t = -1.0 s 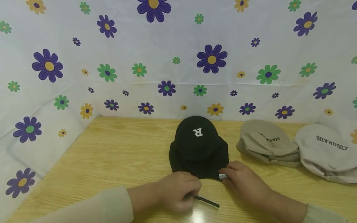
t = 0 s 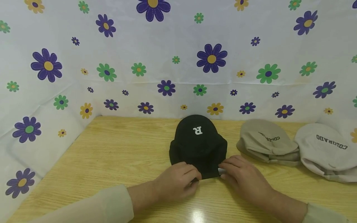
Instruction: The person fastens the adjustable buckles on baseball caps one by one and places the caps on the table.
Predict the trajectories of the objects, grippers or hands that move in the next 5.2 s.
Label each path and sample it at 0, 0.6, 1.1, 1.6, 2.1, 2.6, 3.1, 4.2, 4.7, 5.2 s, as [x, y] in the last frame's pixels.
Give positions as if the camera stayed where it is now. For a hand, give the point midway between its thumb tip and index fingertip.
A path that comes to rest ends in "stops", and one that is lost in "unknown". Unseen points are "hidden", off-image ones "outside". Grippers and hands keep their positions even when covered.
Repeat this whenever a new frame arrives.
right hand: [212, 168] [211, 169] [209, 170] [208, 171] stops

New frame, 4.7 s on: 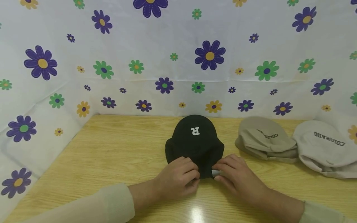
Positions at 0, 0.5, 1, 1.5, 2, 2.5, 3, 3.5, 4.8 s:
left hand: [191, 174] [192, 174] [193, 175] [190, 172] [187, 171] [186, 165] [190, 169] [186, 167] [191, 168]

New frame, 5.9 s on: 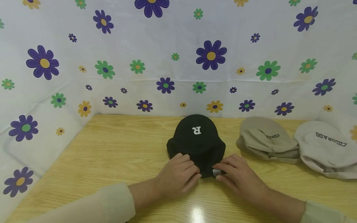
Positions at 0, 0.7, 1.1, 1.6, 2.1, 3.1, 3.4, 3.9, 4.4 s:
left hand: [193, 170] [193, 171] [194, 171] [196, 171] [194, 171] [201, 178] [198, 176] [198, 174] [197, 171]
right hand: [206, 169] [205, 170] [205, 170] [205, 171] [211, 169] [205, 179] [204, 179] [206, 174] [206, 172]

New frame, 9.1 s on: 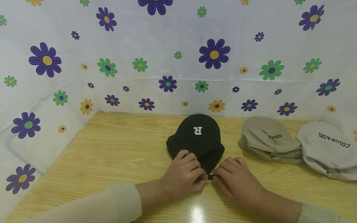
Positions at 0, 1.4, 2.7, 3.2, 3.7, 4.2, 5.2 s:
right hand: [206, 173] [213, 170] [206, 170] [207, 172] [210, 171] [213, 171] [209, 176]

